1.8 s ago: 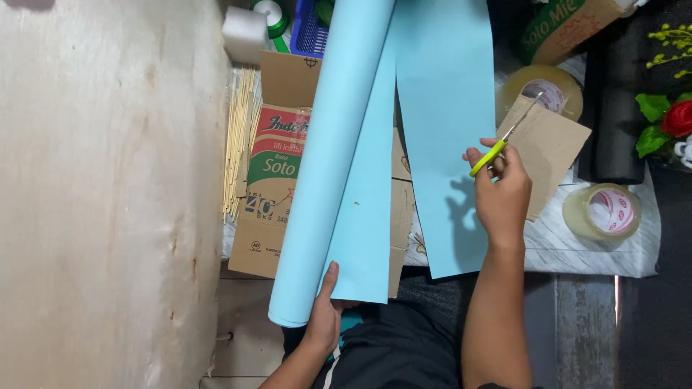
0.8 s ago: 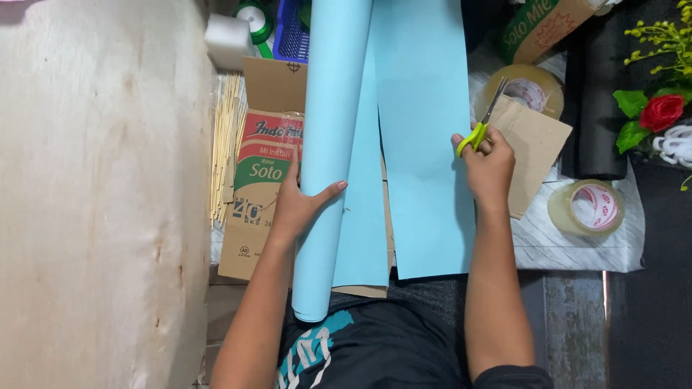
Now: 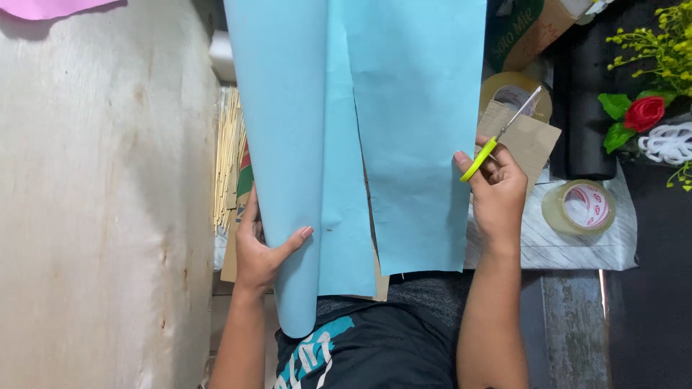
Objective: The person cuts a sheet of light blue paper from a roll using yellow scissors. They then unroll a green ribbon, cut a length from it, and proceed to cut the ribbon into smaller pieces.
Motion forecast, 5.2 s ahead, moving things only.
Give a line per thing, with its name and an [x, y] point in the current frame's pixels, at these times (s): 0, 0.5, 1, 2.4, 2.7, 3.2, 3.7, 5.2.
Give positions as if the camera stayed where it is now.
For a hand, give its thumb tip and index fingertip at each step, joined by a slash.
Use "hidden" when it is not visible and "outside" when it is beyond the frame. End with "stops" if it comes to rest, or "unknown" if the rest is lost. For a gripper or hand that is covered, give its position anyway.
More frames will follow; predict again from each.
light blue paper roll with partly cut sheet: [316, 119] [320, 115] [326, 106] [379, 78] [411, 78] [452, 110] [406, 121] [404, 153]
yellow-handled scissors: [497, 137] [505, 141] [499, 149] [527, 221] [489, 244] [469, 261] [425, 234] [463, 198]
left hand: [311, 233]/[255, 176] [307, 239]/[253, 176] [297, 221]/[243, 145] [282, 180]/[257, 83] [279, 169]/[257, 34] [330, 146]/[374, 59] [343, 135]/[379, 72] [358, 170]/[364, 139]
right hand: [459, 154]/[475, 136] [468, 156]/[482, 139] [465, 165]/[470, 155] [476, 220]/[484, 207] [439, 243]/[452, 247] [433, 252]/[434, 266] [394, 235]/[398, 232] [443, 188]/[448, 183]

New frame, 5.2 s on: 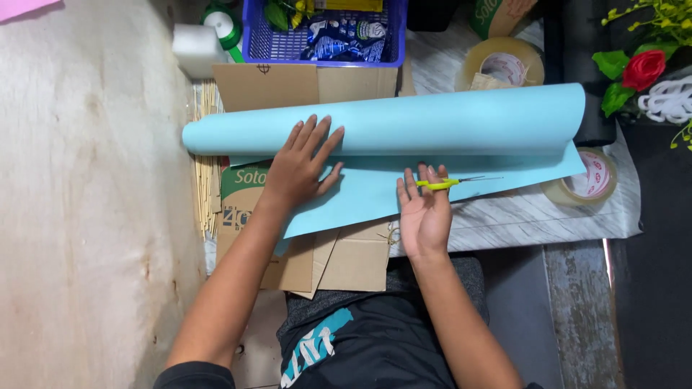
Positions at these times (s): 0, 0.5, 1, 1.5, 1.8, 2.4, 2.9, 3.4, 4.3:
light blue paper roll with partly cut sheet: [389, 140] [388, 120] [386, 114] [379, 110] [382, 112] [387, 123] [388, 124] [385, 122] [395, 139]
yellow-handled scissors: [455, 182] [458, 156] [457, 159] [424, 134] [431, 121] [434, 121] [428, 134] [430, 133] [510, 150]
left hand: [342, 162]/[345, 129] [327, 130]/[341, 77] [327, 139]/[342, 85] [335, 137]/[343, 111] [313, 186]/[305, 163] [272, 246]/[243, 220] [271, 236]/[243, 211] [265, 244]/[259, 240] [246, 192]/[238, 195]
right hand: [433, 173]/[438, 167] [436, 148]/[445, 140] [423, 155]/[450, 138] [381, 143]/[413, 119] [389, 136]/[419, 108] [398, 141]/[421, 107] [393, 149]/[416, 112] [394, 150]/[417, 115] [479, 147]/[499, 130]

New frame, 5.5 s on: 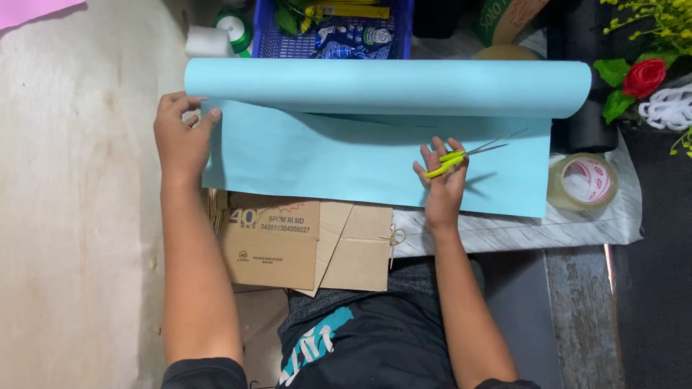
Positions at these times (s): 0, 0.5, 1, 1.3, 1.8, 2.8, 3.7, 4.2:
light blue paper roll with partly cut sheet: [387, 108] [391, 123] [390, 123] [389, 123] [384, 119] [380, 121] [375, 125] [389, 121]
yellow-handled scissors: [462, 157] [499, 157] [503, 133] [504, 130] [492, 129] [473, 132] [478, 152] hidden
left hand: [217, 111]/[207, 103] [254, 145]/[222, 114] [395, 217]/[399, 186] [408, 209]/[416, 185] [363, 207]/[357, 193] [267, 188]/[249, 201] [329, 182]/[309, 156] [501, 184]/[523, 159]
right hand: [436, 153]/[448, 141] [473, 153]/[483, 139] [474, 143]/[486, 122] [477, 140]/[486, 120] [458, 142]/[473, 118] [450, 143]/[451, 124] [462, 159]/[458, 136] [490, 184]/[482, 166]

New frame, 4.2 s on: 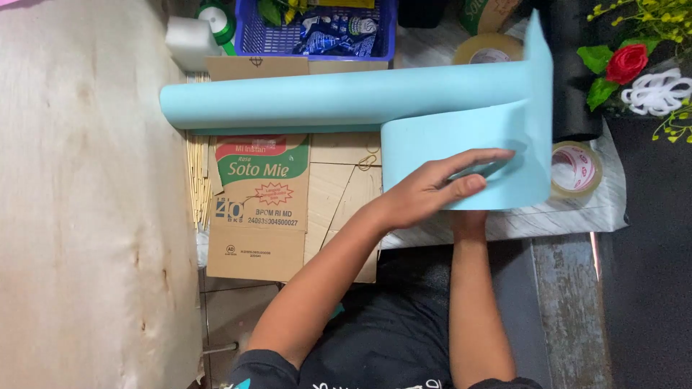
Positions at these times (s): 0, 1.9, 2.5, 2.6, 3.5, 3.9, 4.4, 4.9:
light blue paper roll with partly cut sheet: [373, 111] [368, 111] [361, 114] stops
left hand: [483, 174]/[506, 149] [363, 201]/[369, 173] [325, 209]/[334, 173] [311, 209]/[321, 171] [271, 198]/[272, 209] [280, 199]/[290, 222] [238, 70]/[244, 88] [222, 28]/outside
right hand: [478, 177]/[471, 159] [301, 196]/[297, 182] [293, 193]/[285, 181] [341, 192]/[330, 186] [364, 184]/[373, 155] [363, 174]/[378, 148] [352, 172]/[368, 145] [355, 174]/[370, 145]

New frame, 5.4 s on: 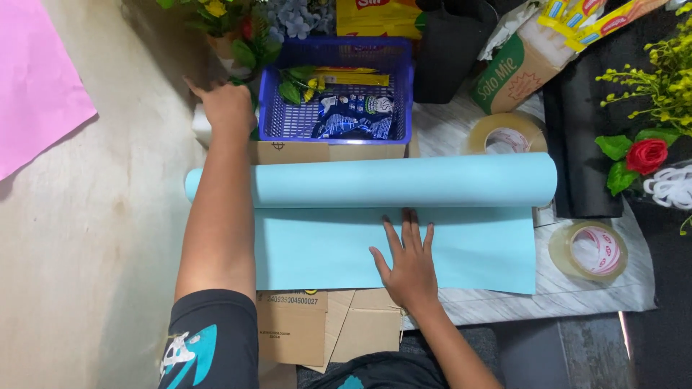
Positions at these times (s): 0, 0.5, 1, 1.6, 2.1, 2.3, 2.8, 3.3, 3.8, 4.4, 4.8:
spool of green ribbon: [244, 97] [237, 98] [239, 97] [236, 72] [301, 248] [333, 270] [377, 282] [431, 270] [490, 277] [394, 313] [387, 306]
left hand: [233, 116]/[241, 105] [236, 111]/[238, 110] [237, 99]/[238, 99] [261, 90]/[228, 79] [318, 264]/[298, 248] [350, 299]/[326, 279] [373, 310]/[352, 266] [303, 246]/[313, 230] [223, 256]/[223, 246] [241, 223]/[212, 192] [379, 298]/[363, 261]
right hand: [370, 248]/[385, 222] [371, 248]/[386, 221] [372, 248]/[386, 222] [375, 250]/[388, 220] [383, 248]/[393, 225] [390, 256]/[384, 235] [371, 281]/[370, 261] [432, 285]/[430, 255] [487, 261]/[508, 235] [385, 309]/[377, 280] [396, 282]/[374, 267]

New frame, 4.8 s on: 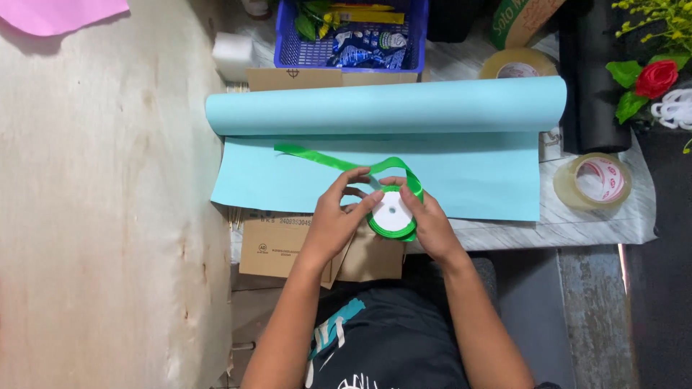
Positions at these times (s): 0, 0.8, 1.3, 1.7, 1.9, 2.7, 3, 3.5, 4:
spool of green ribbon: [391, 212] [359, 202] [315, 182] [317, 177] [329, 167] [326, 172] [316, 184] [286, 189] [264, 180]
left hand: [385, 196]/[371, 171] [356, 195]/[351, 186] [310, 182]/[310, 182] [315, 178]/[309, 179] [330, 170]/[323, 170] [331, 173]/[317, 172] [323, 174]/[308, 170] [288, 179]/[281, 178] [261, 168]/[258, 167]
right hand: [401, 187]/[381, 180] [422, 173]/[408, 185] [508, 151]/[480, 154] [441, 180]/[453, 189] [382, 194]/[361, 225] [393, 174]/[375, 174] [438, 160]/[419, 166] [548, 124]/[530, 130] [560, 140]/[548, 148]

